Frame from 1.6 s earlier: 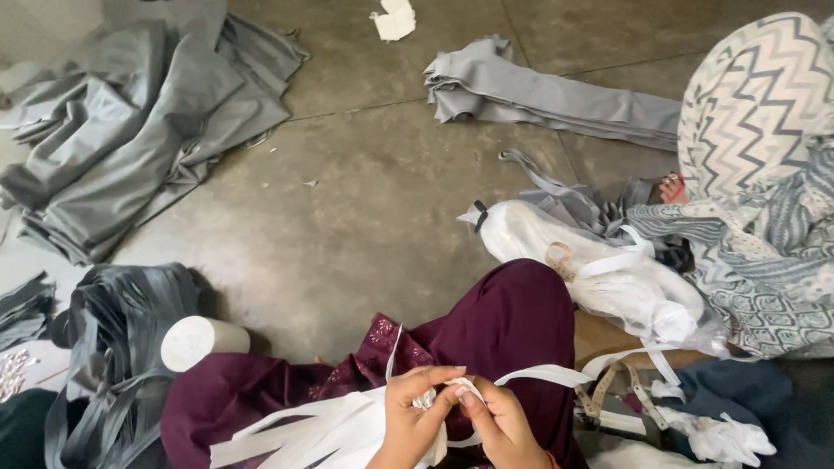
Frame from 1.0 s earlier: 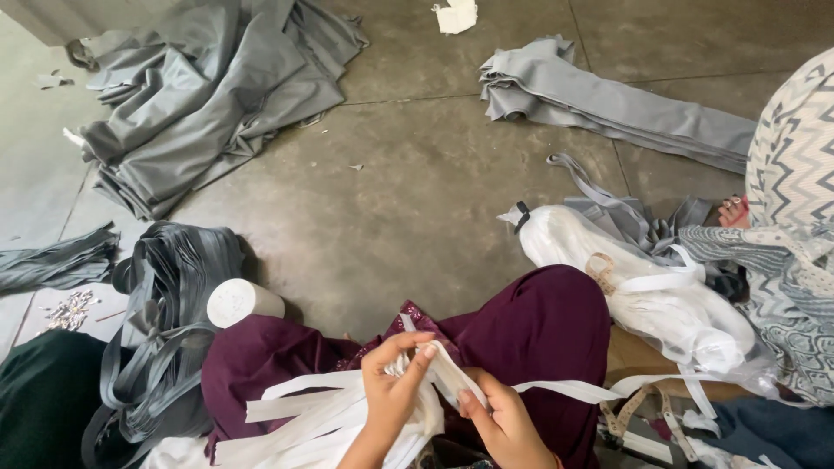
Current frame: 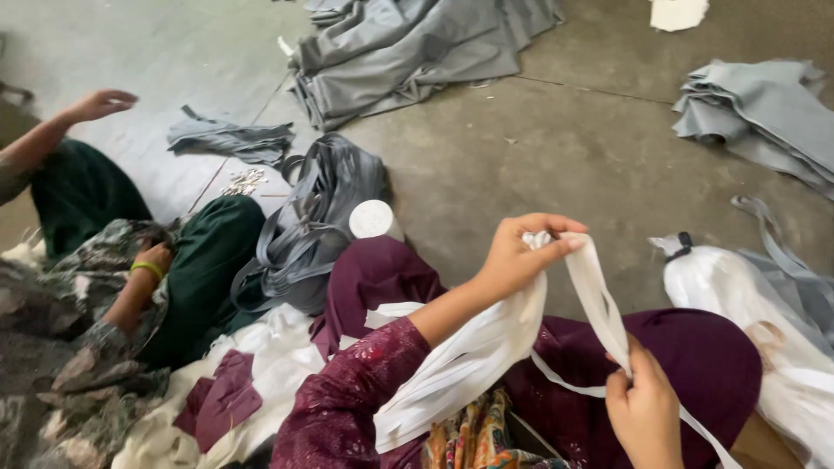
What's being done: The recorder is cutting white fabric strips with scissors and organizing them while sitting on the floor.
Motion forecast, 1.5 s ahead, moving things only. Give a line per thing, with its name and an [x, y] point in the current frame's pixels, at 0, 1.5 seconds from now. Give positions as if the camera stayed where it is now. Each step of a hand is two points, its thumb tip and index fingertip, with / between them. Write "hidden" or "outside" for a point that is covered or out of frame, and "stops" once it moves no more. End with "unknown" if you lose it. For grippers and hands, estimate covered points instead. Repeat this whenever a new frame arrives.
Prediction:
bunch of cut white strips: [476, 345] [437, 361]
long white fabric tape: [586, 388] [563, 376]
left hand: [575, 244]/[581, 232] [534, 297]/[537, 283]
right hand: [618, 370]/[620, 330] [610, 409]/[600, 415]

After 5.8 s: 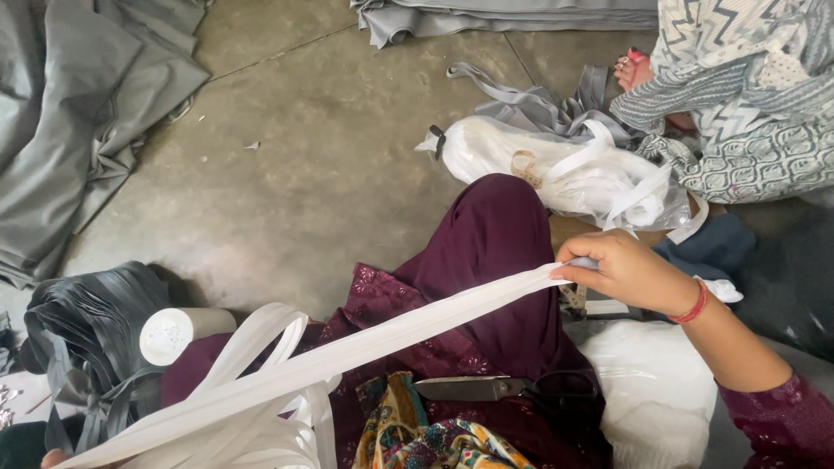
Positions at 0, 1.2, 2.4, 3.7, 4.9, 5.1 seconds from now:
bunch of cut white strips: [248, 410] [252, 410] [316, 418] [363, 381] [370, 387] [370, 388]
long white fabric tape: [450, 310] [449, 306] [458, 326] [443, 256] [466, 243] [466, 243]
black-handled scissors: [511, 387] [511, 387] [511, 387] [511, 387] [565, 403] [576, 424]
left hand: [8, 437]/[9, 434] [88, 438]/[77, 434] [431, 323]/[430, 302] [349, 302]/[340, 306] [383, 298]/[373, 298] [383, 299]/[372, 298]
right hand: [557, 275]/[564, 271] [561, 272]/[559, 264] [467, 332]/[465, 317] [529, 351]/[527, 335] [628, 427]/[600, 405] [625, 436]/[603, 421]

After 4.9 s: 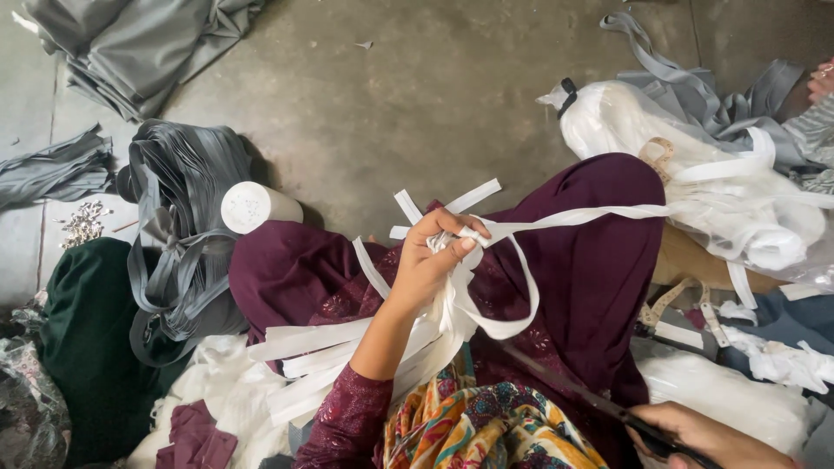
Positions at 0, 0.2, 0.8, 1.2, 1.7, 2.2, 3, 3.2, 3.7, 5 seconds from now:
bunch of cut white strips: [437, 326] [437, 326] [439, 335] [444, 347] [446, 352] [464, 339] [461, 337] [440, 321] [425, 314] [443, 320]
long white fabric tape: [586, 214] [587, 213] [589, 213] [592, 219] [584, 226] [609, 230] [604, 235] [584, 236] [568, 232] [620, 267]
black-handled scissors: [602, 405] [607, 428] [595, 368] [588, 361] [571, 354] [571, 355] [553, 353] [566, 369] [543, 376] hidden
left hand: [474, 244]/[463, 241] [474, 244]/[463, 240] [496, 268]/[483, 261] [518, 291]/[507, 264] [510, 316]/[511, 303] [505, 318]/[503, 305] [496, 311]/[501, 300] [458, 280]/[462, 264] [416, 254]/[415, 239] [429, 295]/[419, 283]
right hand: [666, 449]/[636, 418] [658, 457]/[633, 434] [661, 420]/[612, 412] [653, 409]/[600, 400] [640, 407]/[589, 399] [646, 413]/[602, 409] [584, 400]/[594, 409] [594, 419]/[614, 415] [601, 426]/[599, 407] [466, 336]/[485, 331]

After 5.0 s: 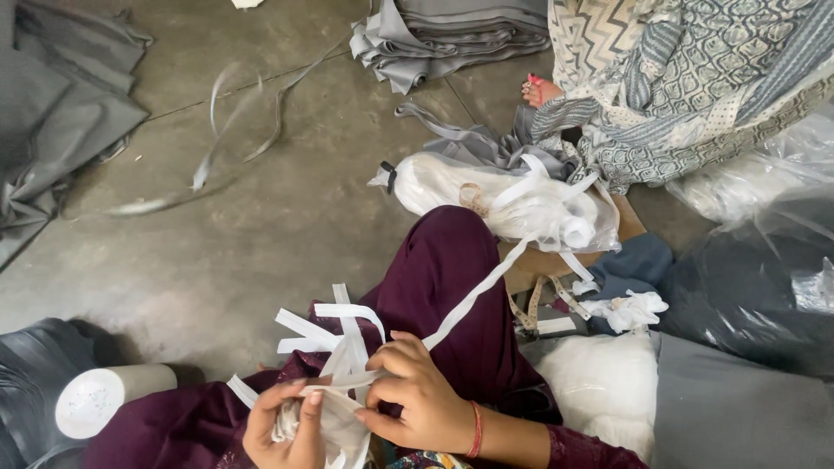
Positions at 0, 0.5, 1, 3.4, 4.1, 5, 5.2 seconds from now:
bunch of cut white strips: [339, 414] [336, 416] [318, 418] [281, 417] [286, 421] [278, 423] [330, 410]
long white fabric tape: [469, 300] [464, 294] [463, 291] [402, 230] [421, 309] [544, 271] [459, 285]
left hand: [320, 395]/[306, 386] [310, 399]/[295, 395] [263, 407]/[246, 409] [203, 448]/[215, 435] [194, 459]/[204, 444] [196, 422]/[196, 411] [316, 393]/[314, 384]
right hand: [362, 421]/[378, 408] [358, 417]/[370, 401] [370, 414]/[389, 397] [442, 224]/[428, 216] [464, 301]/[464, 293] [706, 203]/[722, 177] [508, 263]/[508, 248]

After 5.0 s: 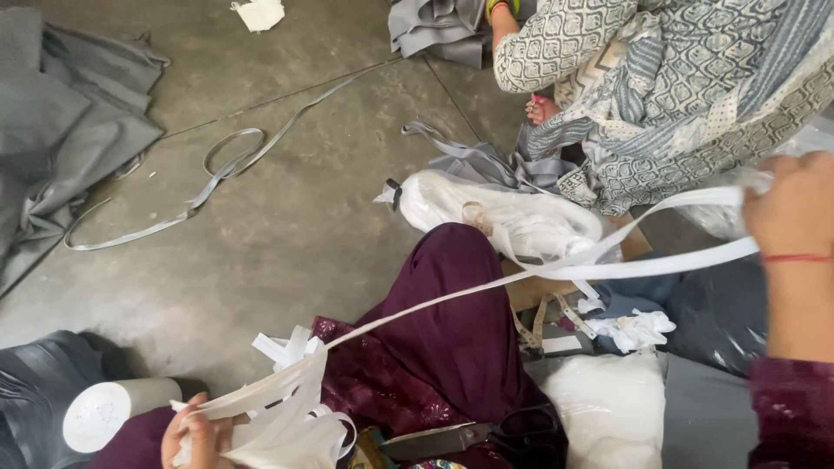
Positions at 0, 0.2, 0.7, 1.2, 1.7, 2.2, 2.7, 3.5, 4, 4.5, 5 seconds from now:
bunch of cut white strips: [287, 419] [336, 405] [364, 409] [378, 412] [373, 418] [368, 412] [338, 418] [258, 448] stops
long white fabric tape: [547, 270] [463, 284] [496, 283] [498, 281] [497, 283] [469, 292] [477, 306] [434, 332] [442, 326] [442, 315] [443, 309]
left hand: [208, 416]/[209, 405] [323, 388]/[321, 380] [352, 386]/[349, 379] [366, 392]/[365, 385] [343, 392]/[341, 383] [345, 389]/[339, 379] [296, 396]/[288, 391] outside/[128, 463] [123, 468]/[133, 464] [120, 463]/[129, 461] [116, 462]/[129, 461]
right hand: [712, 202]/[728, 176] [512, 263]/[512, 247] [398, 378]/[410, 380] [403, 376]/[415, 367] [386, 381]/[395, 380] [384, 381]/[380, 373] [381, 411]/[393, 397] [514, 311]/[528, 310] [547, 276]/[564, 282] [548, 281]/[538, 272] [548, 266]/[555, 260]

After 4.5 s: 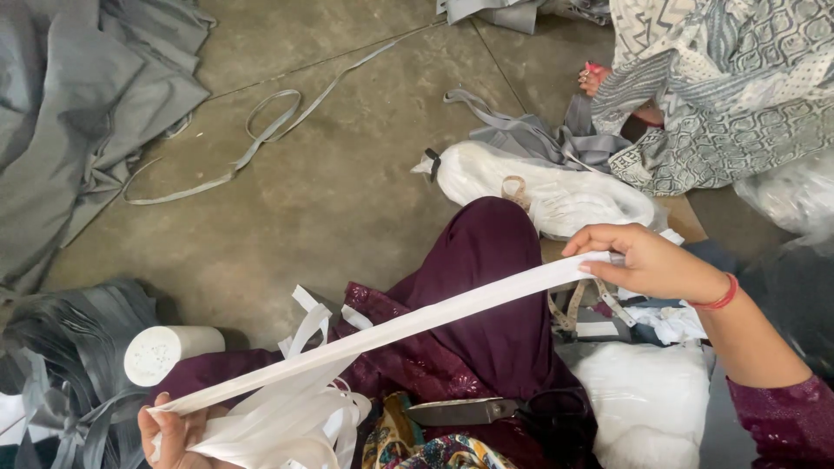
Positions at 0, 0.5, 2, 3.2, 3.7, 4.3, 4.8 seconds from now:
bunch of cut white strips: [287, 414] [287, 413] [264, 393] [374, 337] stops
long white fabric tape: [469, 301] [470, 294] [507, 225] [571, 288] [572, 292] [584, 291] [581, 290]
left hand: [158, 415]/[167, 414] [155, 414]/[167, 414] [111, 409]/[135, 412] [421, 354]/[410, 342] stops
right hand: [583, 274]/[573, 263] [584, 258]/[592, 252] [582, 247]/[580, 238] [434, 355]/[439, 349] [432, 358]/[442, 350] [431, 353]/[442, 348] [429, 347]/[444, 342]

